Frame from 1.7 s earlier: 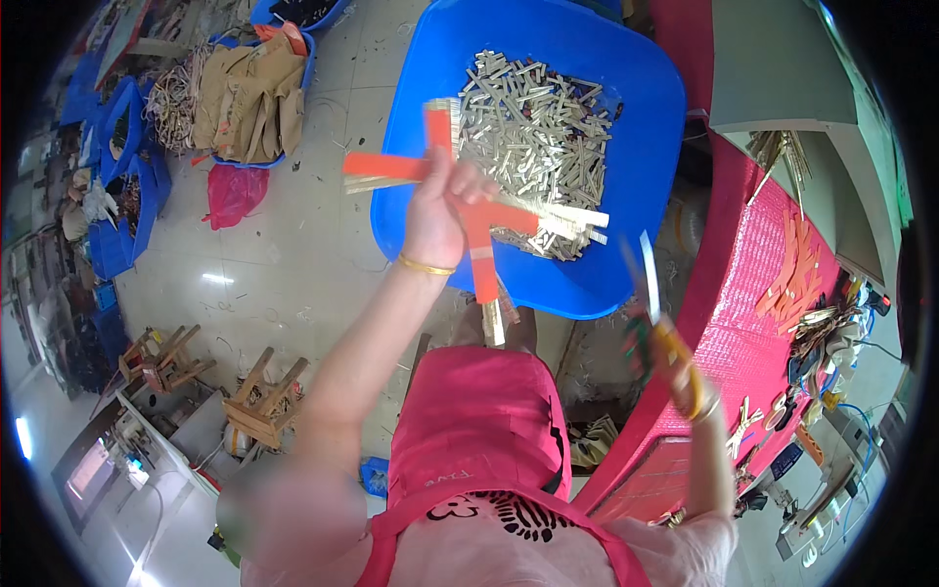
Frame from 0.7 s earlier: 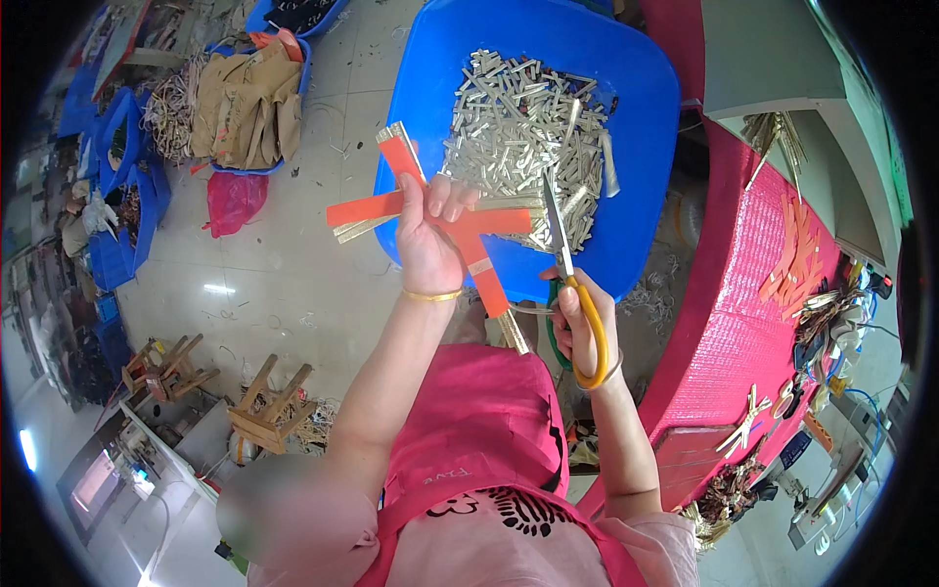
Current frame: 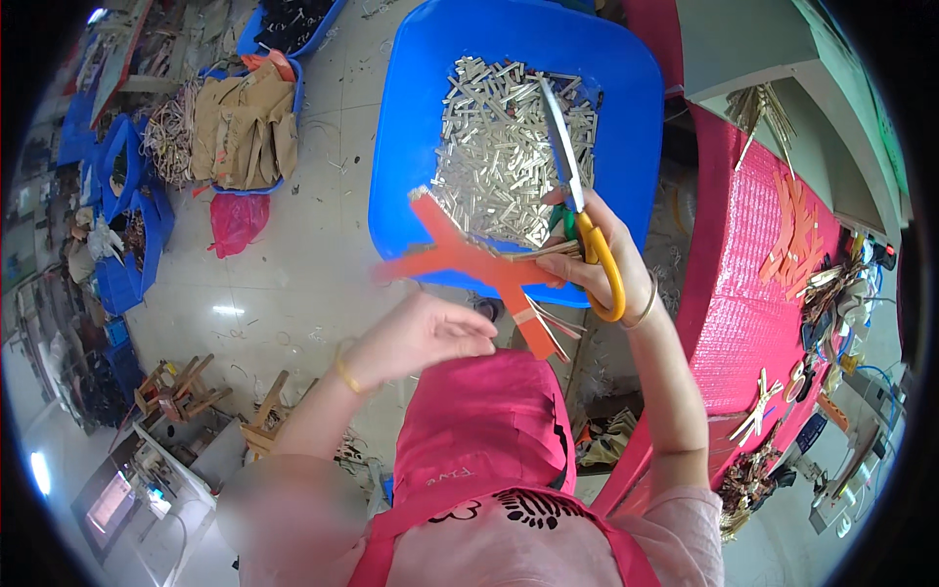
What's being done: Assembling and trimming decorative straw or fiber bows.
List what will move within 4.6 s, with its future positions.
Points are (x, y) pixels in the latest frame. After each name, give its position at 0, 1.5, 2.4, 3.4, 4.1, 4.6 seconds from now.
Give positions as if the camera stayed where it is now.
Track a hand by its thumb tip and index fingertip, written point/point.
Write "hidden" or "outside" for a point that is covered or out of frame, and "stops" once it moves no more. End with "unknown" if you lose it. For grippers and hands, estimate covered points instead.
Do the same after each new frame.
scissors with yellow and green handles: (577, 213) (582, 307) (631, 341) (591, 278) (597, 286) (673, 479)
orange branched template: (477, 264) (507, 282) (564, 325) (515, 234) (531, 237) (720, 389)
gold strip bow bundle: (491, 264) (501, 281) (558, 311) (507, 223) (525, 225) (705, 382)
left hand: (488, 339)/(501, 294) (540, 270)/(541, 273) (599, 308)/(586, 304) (550, 224)/(542, 227) (566, 234)/(556, 234) (707, 383)/(706, 374)
right hand: (541, 266)/(546, 205) (570, 327)/(567, 316) (652, 392)/(620, 332) (620, 308)/(573, 275) (609, 318)/(582, 291) (659, 480)/(682, 480)

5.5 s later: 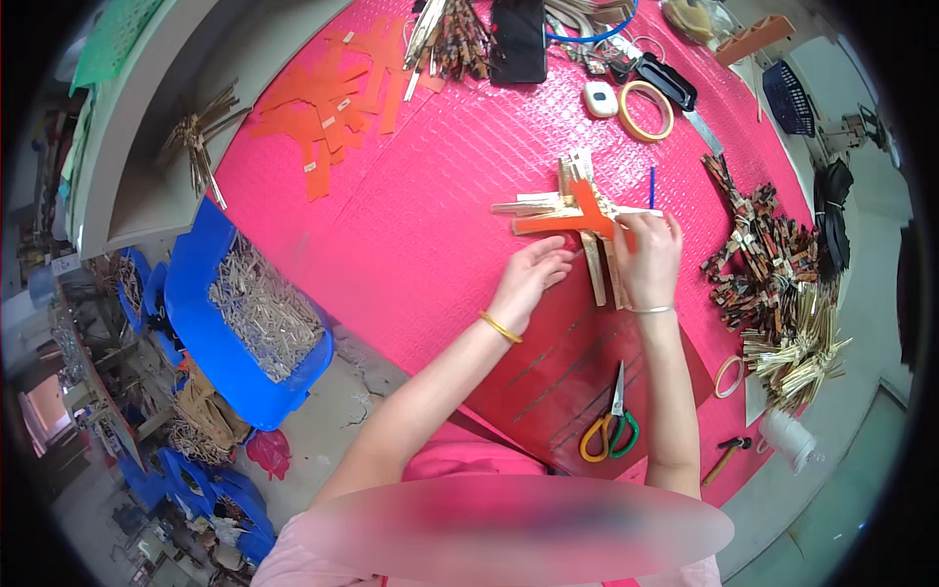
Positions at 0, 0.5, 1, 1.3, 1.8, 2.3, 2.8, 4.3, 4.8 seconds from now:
orange branched template: (590, 222) (588, 219) (481, 225) stops
gold strip bow bundle: (584, 213) (589, 211) (585, 215) (591, 213) (612, 244) (593, 285) (478, 227) (465, 285) (458, 281)
thin gold strip bow bundle: (569, 198) (569, 198) (569, 198) (586, 207) (612, 244) (593, 285) (477, 223) (462, 285) (457, 281)
left hand: (558, 257)/(562, 244) (557, 237)/(571, 240) (558, 270)/(565, 258) (591, 254)/(581, 237) (632, 253)/(645, 250) (612, 322)/(623, 295) (503, 235)/(509, 224) (480, 303)/(496, 271) (469, 312)/(489, 284)
right hand: (616, 229)/(619, 218) (615, 243)/(623, 216) (572, 196)/(592, 176) (584, 213)/(607, 196) (624, 245)/(627, 235) (607, 285)/(613, 256) (602, 55)/(621, 61) (515, 314)/(496, 214) (496, 310)/(498, 286)

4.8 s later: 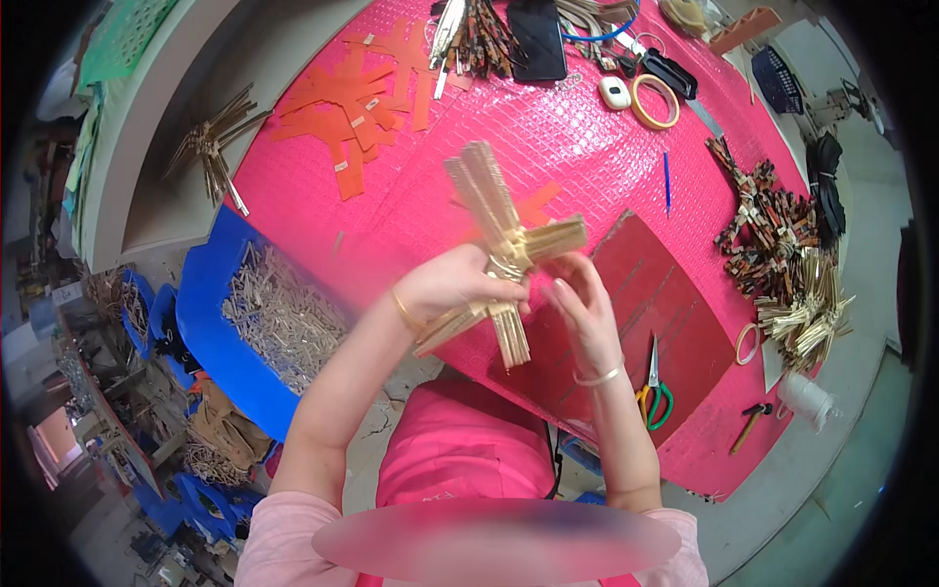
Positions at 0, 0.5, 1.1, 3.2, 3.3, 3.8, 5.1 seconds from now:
gold strip bow bundle: (508, 264) (569, 301) (612, 285) (608, 276) (609, 277) stops
thin gold strip bow bundle: (508, 264) (569, 301) (612, 285) (606, 278) stops
blue pen: (666, 182) (666, 182) (700, 187) (653, 303) (644, 307) (636, 309) (670, 322)
left hand: (523, 291)/(534, 265) (566, 338)/(570, 319) (592, 348)/(594, 319) (578, 299)/(565, 300) (580, 293)/(569, 297) (578, 291)/(570, 296) (569, 289)/(562, 292)
right hand: (547, 288)/(543, 267) (573, 283)/(571, 255) (680, 203)/(682, 205) (618, 291)/(612, 294) (605, 293)/(604, 294) (600, 292)/(601, 293) (641, 301)/(633, 307)

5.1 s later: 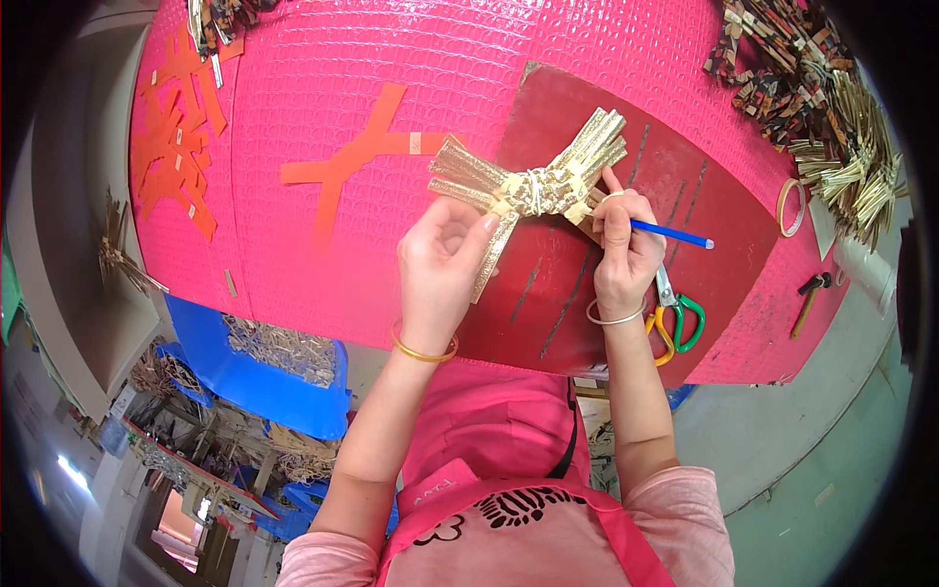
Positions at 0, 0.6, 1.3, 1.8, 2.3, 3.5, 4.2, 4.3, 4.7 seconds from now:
gold strip bow bundle: (537, 192) (535, 192) (683, 257) (862, 149) (859, 176) stops
thin gold strip bow bundle: (537, 192) (536, 192) (652, 233) (854, 141) hidden hidden hidden hidden hidden
long gold strip bow bundle: (116, 252) (116, 252) (116, 252) (116, 252) (116, 252) (133, 263) (494, 225) (412, 273) (380, 273)
blue pen: (663, 232) (696, 222) outside stops
small gold strip scrap: (230, 282) (230, 282) (230, 282) (230, 282) (230, 282) (230, 282) (295, 319) (307, 325) hidden
left hand: (489, 218)/(481, 224) (489, 225)/(476, 229) (576, 275)/(582, 226) (687, 302)/(705, 277) (215, 257)/(198, 249) (141, 262)/(129, 259) (288, 291)/(281, 292) (320, 328)/(316, 326) (270, 386)/(262, 379)
right hand: (607, 202)/(599, 213) (652, 190)/(631, 203) (654, 275)/(683, 244) (823, 139)/(814, 150) (644, 182)/(639, 175) (126, 271)/(123, 242) (516, 263)/(504, 200) (444, 286)/(418, 240) (411, 282)/(367, 233)

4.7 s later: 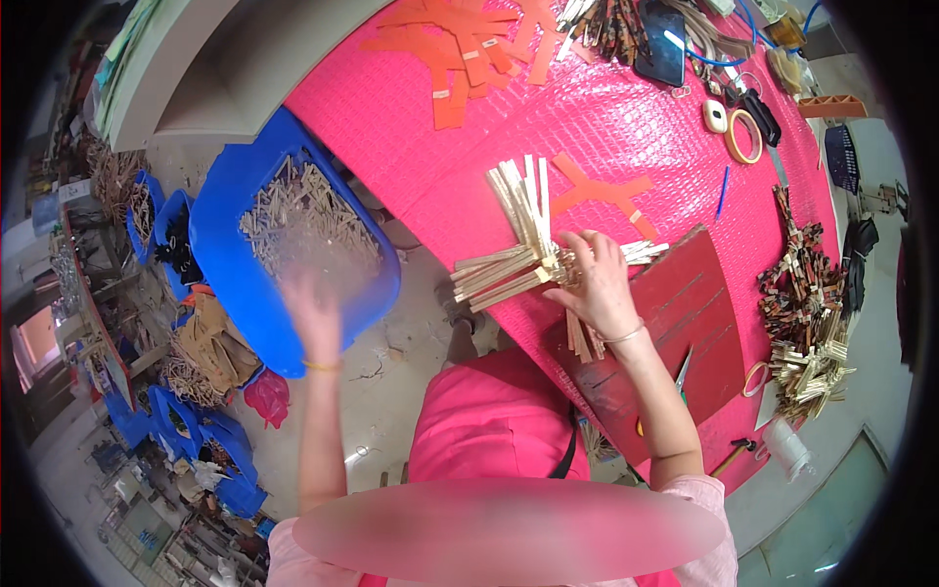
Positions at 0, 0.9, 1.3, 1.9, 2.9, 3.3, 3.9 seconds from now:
long gold strip bow bundle: (562, 266) (555, 252) (572, 263) (579, 239) (585, 271) (529, 268) (505, 283)
loose gold strip bows: hidden (540, 258) (508, 250) stops
left hand: (332, 284)/(330, 271) (543, 290)/(554, 256) (555, 294)/(556, 264) (554, 256)/(557, 237) (568, 317)/(579, 283) (529, 273)/(553, 236) (504, 283)/(526, 248)
right hand: (557, 286)/(568, 235) (556, 262)/(560, 239) (572, 274)/(577, 239) (571, 246)/(577, 224) (579, 290)/(587, 251) (540, 294)/(550, 260) (523, 308)/(525, 276)

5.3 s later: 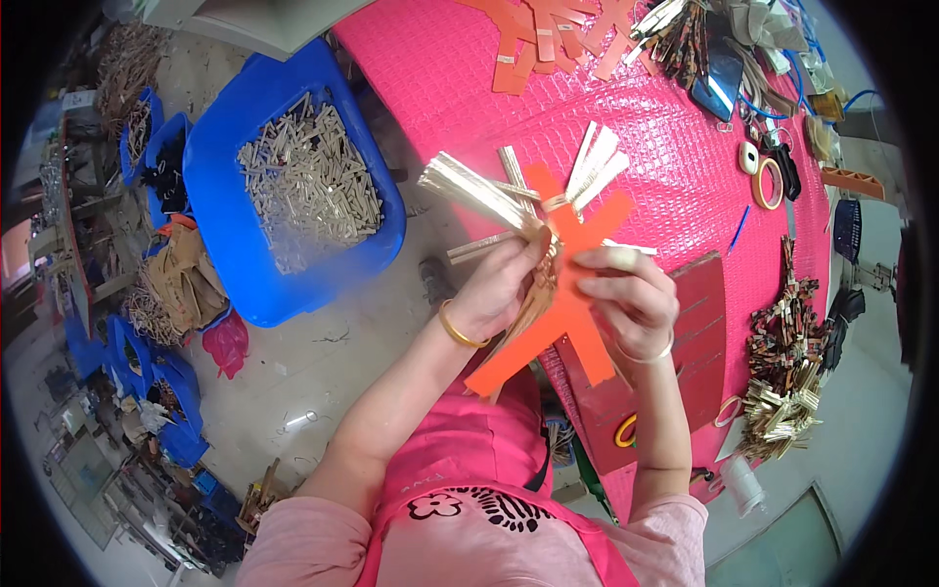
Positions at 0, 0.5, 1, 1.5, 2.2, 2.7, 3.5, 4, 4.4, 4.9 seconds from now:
scissors with yellow and green handles: (631, 427) (631, 427) (631, 427) (631, 427) (656, 406) (646, 408) (185, 289) (164, 277) (166, 277) (162, 269)
orange branched template: (569, 279) (530, 259) (514, 262) (503, 273) (482, 270) (358, 286) (256, 292) (255, 292) (259, 292) (260, 298)
long gold strip bow bundle: (546, 242) (523, 238) (505, 249) (500, 260) (474, 259) (320, 281) (217, 291) (217, 290) (221, 290) (223, 300)
left hand: (544, 230)/(566, 227) (517, 227)/(549, 220) (522, 236)/(534, 222) (499, 231)/(528, 229) (455, 222)/(489, 196) (313, 248)/(351, 234) (209, 266)/(227, 258) (219, 262)/(220, 287) (218, 267)/(227, 271) (215, 280)/(237, 264)
right hand: (594, 296)/(592, 283) (564, 283)/(563, 266) (516, 283)/(519, 262) (519, 293)/(527, 278) (642, 425)/(676, 402) (627, 419)/(660, 384) (234, 288)/(286, 271) (217, 298)/(272, 235) (225, 291)/(268, 247) (200, 264)/(260, 231)

